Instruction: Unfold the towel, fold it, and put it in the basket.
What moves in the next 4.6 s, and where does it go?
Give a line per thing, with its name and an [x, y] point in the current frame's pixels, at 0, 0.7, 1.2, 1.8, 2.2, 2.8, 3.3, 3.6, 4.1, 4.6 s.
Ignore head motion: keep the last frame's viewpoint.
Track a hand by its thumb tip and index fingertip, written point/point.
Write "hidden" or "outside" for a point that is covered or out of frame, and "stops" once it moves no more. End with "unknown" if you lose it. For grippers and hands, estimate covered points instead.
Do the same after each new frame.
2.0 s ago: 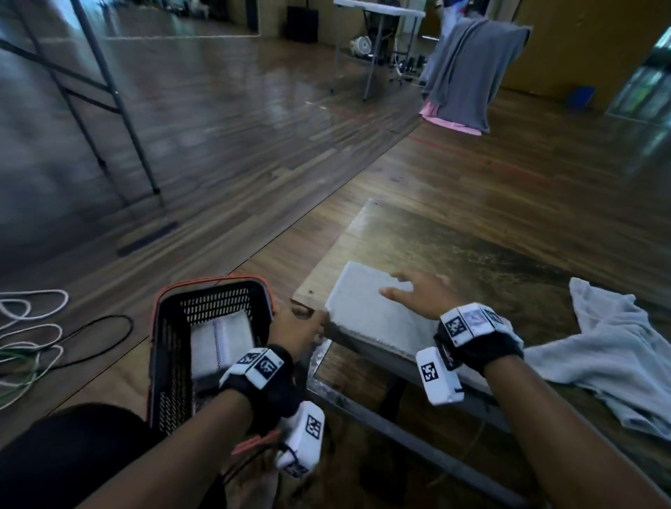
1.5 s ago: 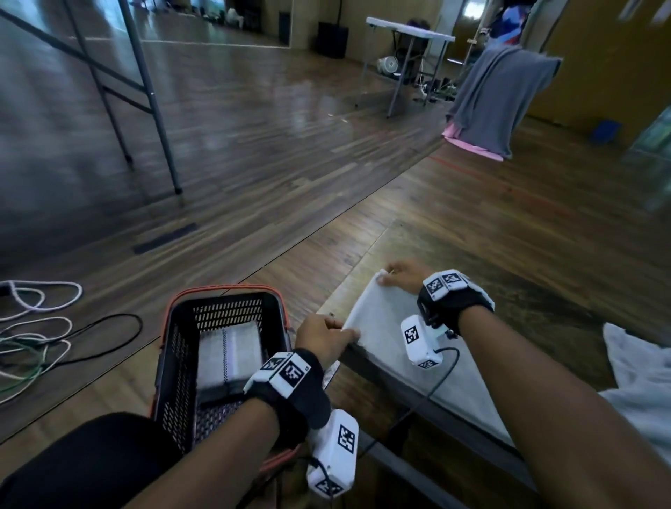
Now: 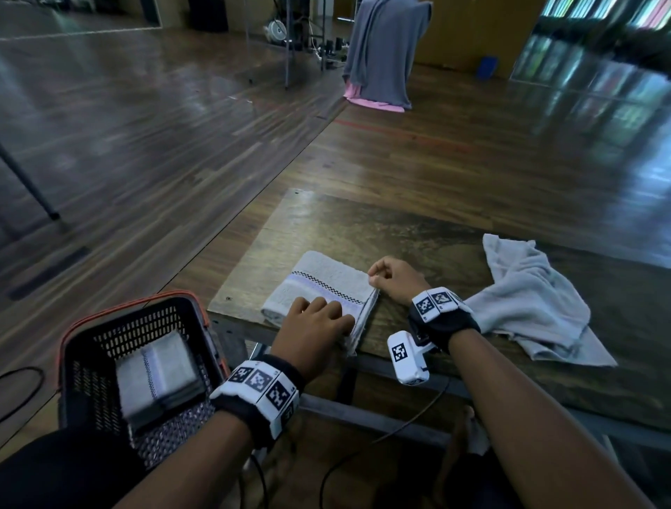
white towel with checkered stripe: [321, 295] [333, 298] [369, 331] [380, 340] [379, 339] [381, 335] [381, 336] [383, 332] stops
left hand: [336, 339]/[347, 326] [306, 289]/[319, 276] [359, 316]/[332, 322] [353, 295]/[356, 291] [343, 293]/[348, 290] [349, 285]/[342, 288] [372, 288]/[376, 287] [376, 310]/[378, 286] [338, 301]/[325, 286] [352, 309]/[327, 324]
right hand: [368, 278]/[369, 277] [328, 351]/[330, 323] [405, 317]/[399, 316] [410, 309]/[409, 293] [415, 306]/[416, 303] [420, 296]/[420, 297] [414, 304]/[409, 299] [397, 312]/[403, 292] [413, 314]/[437, 288] [409, 320]/[426, 330]

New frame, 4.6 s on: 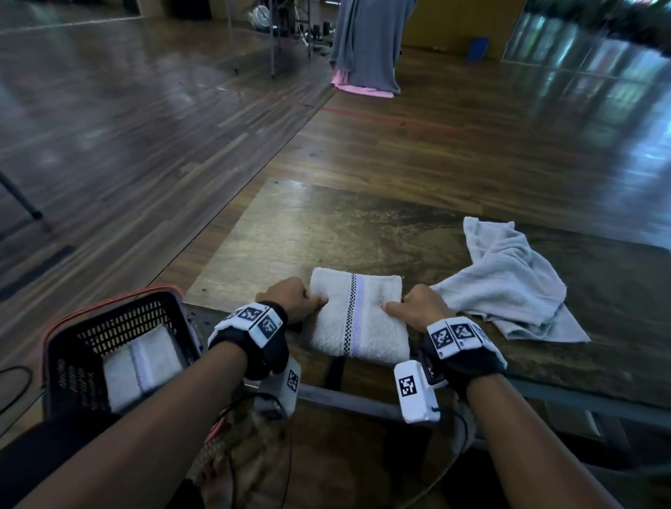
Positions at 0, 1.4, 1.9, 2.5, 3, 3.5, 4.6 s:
white towel with checkered stripe: [356, 315] [195, 417] [36, 342] [126, 351] [128, 357] [126, 360] [139, 356]
left hand: [327, 296]/[302, 312] [115, 400]/[136, 350] outside [93, 365]/[99, 365] [99, 366]/[93, 371] [111, 359]/[101, 352] [130, 366]/[117, 353]
right hand: [384, 305]/[401, 314] [294, 347]/[283, 321] [123, 285]/[119, 279] [160, 331]/[165, 333] [157, 336]/[162, 339] [134, 351]/[142, 329] [151, 362]/[157, 337]

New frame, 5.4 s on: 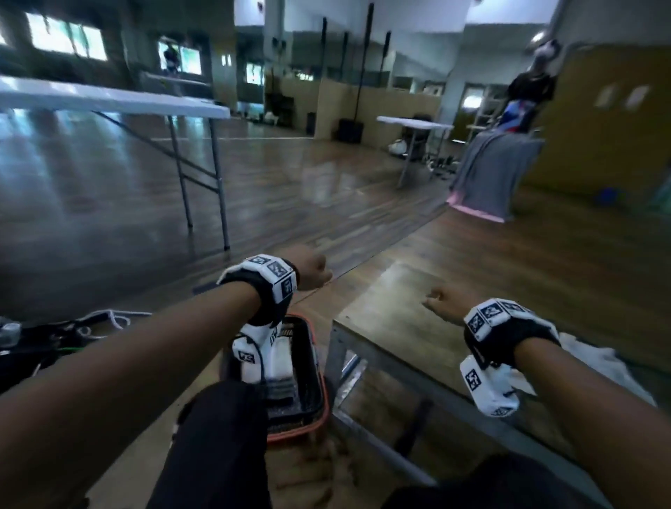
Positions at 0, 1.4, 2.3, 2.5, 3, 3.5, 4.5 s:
white towel with checkered stripe: [598, 365] [609, 390] outside outside [668, 191] [572, 238] [526, 293]
left hand: [331, 271]/[314, 278] [545, 400]/[538, 397] [576, 177]/[561, 183] [580, 105]/[576, 106] outside [498, 75]/[498, 71] [456, 182]/[451, 183]
right hand: [422, 300]/[427, 304] [622, 436]/[617, 437] outside outside outside outside outside

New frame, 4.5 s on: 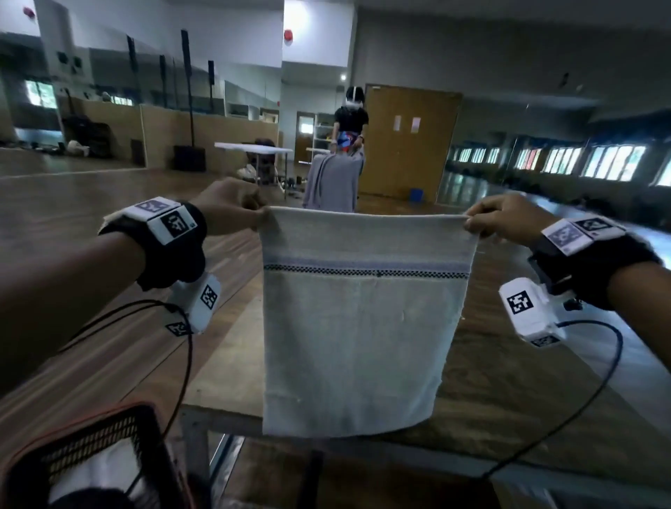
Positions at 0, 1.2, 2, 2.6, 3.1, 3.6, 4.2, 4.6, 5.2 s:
white towel with checkered stripe: [359, 323] [344, 434] [345, 434] [351, 432] [350, 429] [350, 444] [321, 449] [350, 329] [345, 407]
left hand: [270, 217]/[266, 217] [272, 380]/[273, 378] [277, 388]/[279, 387] [283, 381]/[284, 380] [282, 374]/[284, 362] [267, 399]/[268, 397] [256, 347]/[258, 349] [261, 287]/[264, 283] [275, 385]/[276, 384]
right hand: [466, 224]/[462, 224] [418, 388]/[413, 390] [401, 397]/[403, 394] [416, 395]/[415, 394] [426, 395]/[423, 390] [439, 422]/[436, 420] [427, 400]/[421, 401] [454, 316]/[452, 310] [414, 389]/[414, 393]

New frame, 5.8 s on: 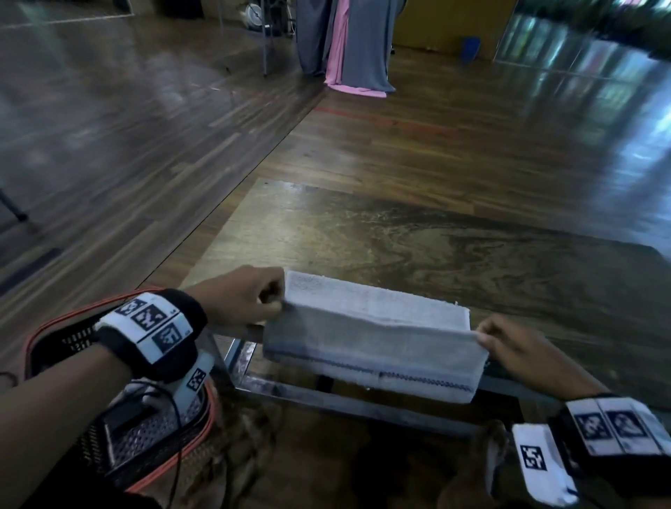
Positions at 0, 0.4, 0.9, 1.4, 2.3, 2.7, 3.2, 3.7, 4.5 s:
white towel with checkered stripe: [374, 336] [374, 327] [372, 329] [371, 327] [370, 290] stops
left hand: [282, 307]/[278, 302] [288, 268]/[291, 265] [292, 279]/[291, 280] [296, 281]/[289, 277] [278, 302]/[276, 297] [285, 304]/[286, 302] [275, 298]/[276, 296] [338, 309]/[340, 304] [292, 307]/[294, 302]
right hand: [475, 338]/[476, 344] [458, 296]/[457, 303] [454, 306]/[452, 305] [455, 309]/[452, 306] [467, 328]/[455, 318] [456, 325]/[450, 319] [462, 323]/[459, 324] [391, 316]/[392, 313] [446, 328]/[439, 324]

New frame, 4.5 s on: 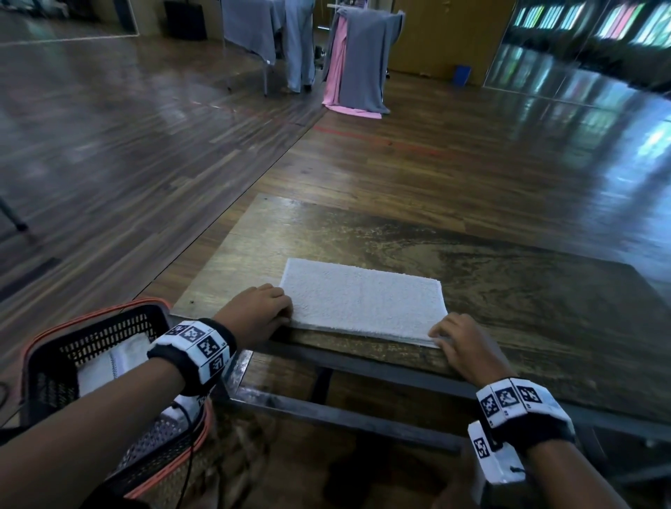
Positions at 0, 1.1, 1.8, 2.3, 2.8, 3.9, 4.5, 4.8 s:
white towel with checkered stripe: [363, 301] [360, 307] [360, 307] [360, 307] [355, 306] [347, 296] [359, 298] [361, 298]
left hand: [290, 316]/[291, 312] [345, 303]/[338, 275] [289, 320]/[283, 293] [278, 317]/[265, 326] [284, 326]/[265, 332] [365, 335]/[367, 323] [375, 347]/[383, 338] [376, 331]/[383, 329]
right hand: [435, 338]/[429, 335] [362, 306]/[367, 287] [403, 325]/[418, 308] [314, 270]/[320, 260] [286, 262]/[292, 270] [387, 285]/[392, 281] [397, 283]/[399, 281] [402, 284]/[408, 289]

